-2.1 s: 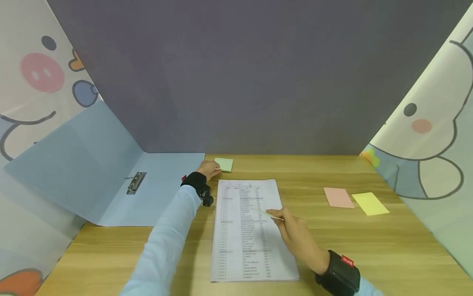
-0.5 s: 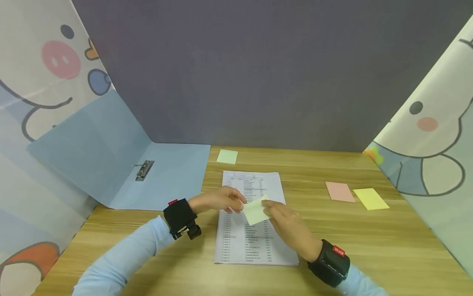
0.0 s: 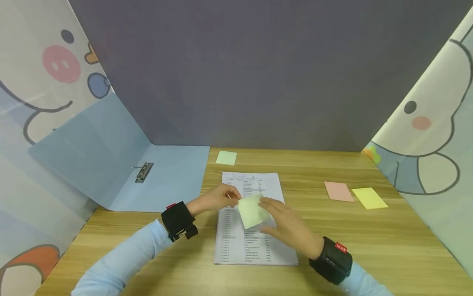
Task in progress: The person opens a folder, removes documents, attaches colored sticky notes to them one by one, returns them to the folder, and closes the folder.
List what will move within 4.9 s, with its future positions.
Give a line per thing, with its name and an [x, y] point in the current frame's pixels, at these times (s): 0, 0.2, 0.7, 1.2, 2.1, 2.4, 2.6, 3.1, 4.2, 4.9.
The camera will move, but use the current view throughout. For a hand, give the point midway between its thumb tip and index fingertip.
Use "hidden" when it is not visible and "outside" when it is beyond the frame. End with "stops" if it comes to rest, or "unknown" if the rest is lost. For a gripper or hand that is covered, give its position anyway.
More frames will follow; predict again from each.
green sticky note: [253, 211] [252, 214] [250, 223] [249, 216] [250, 208] stops
left hand: [239, 205] [237, 207] [236, 215] [235, 206] [238, 200] stops
right hand: [261, 219] [262, 210] [261, 215] [259, 207] [259, 201] stops

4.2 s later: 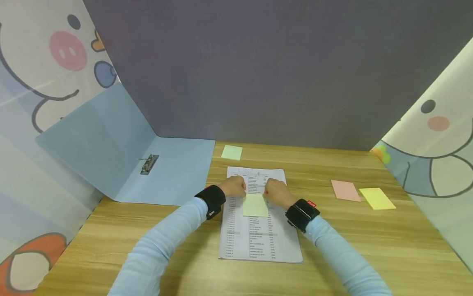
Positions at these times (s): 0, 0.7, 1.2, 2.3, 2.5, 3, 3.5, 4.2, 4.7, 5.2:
right hand: [266, 197] [266, 198] [266, 198] [264, 198] [258, 197] [255, 197] [261, 196] [266, 196] [260, 197] [257, 198]

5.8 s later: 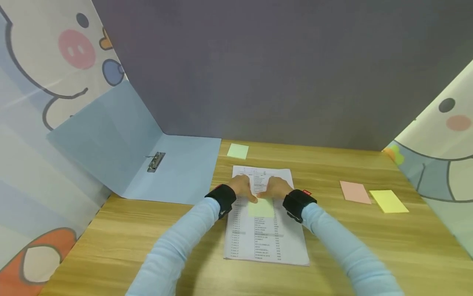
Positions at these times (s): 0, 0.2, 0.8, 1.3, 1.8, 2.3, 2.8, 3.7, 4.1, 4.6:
left hand: [252, 199] [253, 197] [250, 195] [248, 196] [251, 197] [249, 200] [249, 204] [248, 212] [254, 244] [259, 263]
right hand: [264, 196] [266, 196] [267, 195] [270, 196] [266, 197] [266, 199] [270, 202] [269, 202] [292, 201] [297, 232]

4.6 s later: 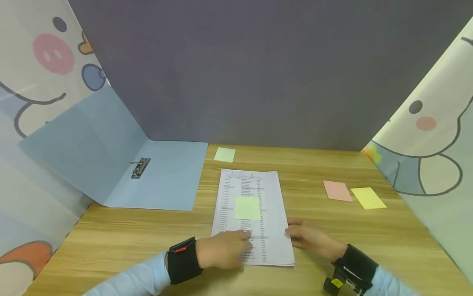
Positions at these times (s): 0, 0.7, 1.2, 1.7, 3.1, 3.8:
printed paper sheet: [251, 216] [251, 216] [250, 215] [249, 215] [253, 201] [198, 167]
left hand: [247, 265] [254, 262] [260, 262] [263, 264] [248, 221] [154, 159]
right hand: [284, 232] [285, 253] [281, 255] [279, 252] [280, 254] [284, 255]

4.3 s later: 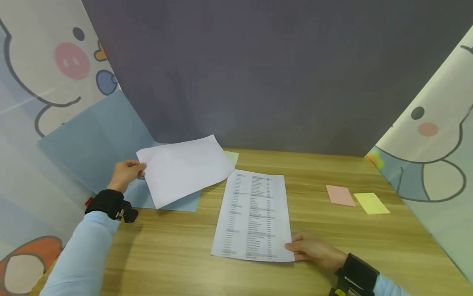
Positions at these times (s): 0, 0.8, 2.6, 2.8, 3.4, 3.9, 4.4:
pink sticky note pad: [341, 196] [341, 196] hidden [336, 192] [326, 194] [283, 200] [266, 210]

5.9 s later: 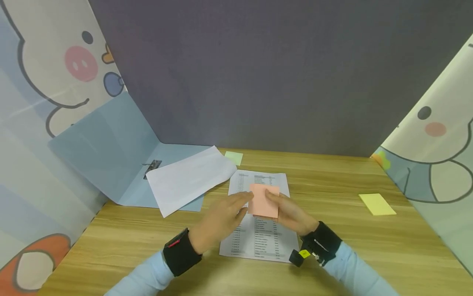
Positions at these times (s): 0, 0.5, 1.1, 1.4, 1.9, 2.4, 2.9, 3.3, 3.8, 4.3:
pink sticky note pad: [264, 201] [262, 202] [261, 202] [260, 202] [259, 203] [262, 216] [264, 219] [264, 221] [263, 218] [259, 215]
left hand: [249, 205] [259, 214] [263, 217] unknown
right hand: [261, 193] [259, 192] [264, 188] [263, 189] [264, 189] [258, 205] [256, 210] stops

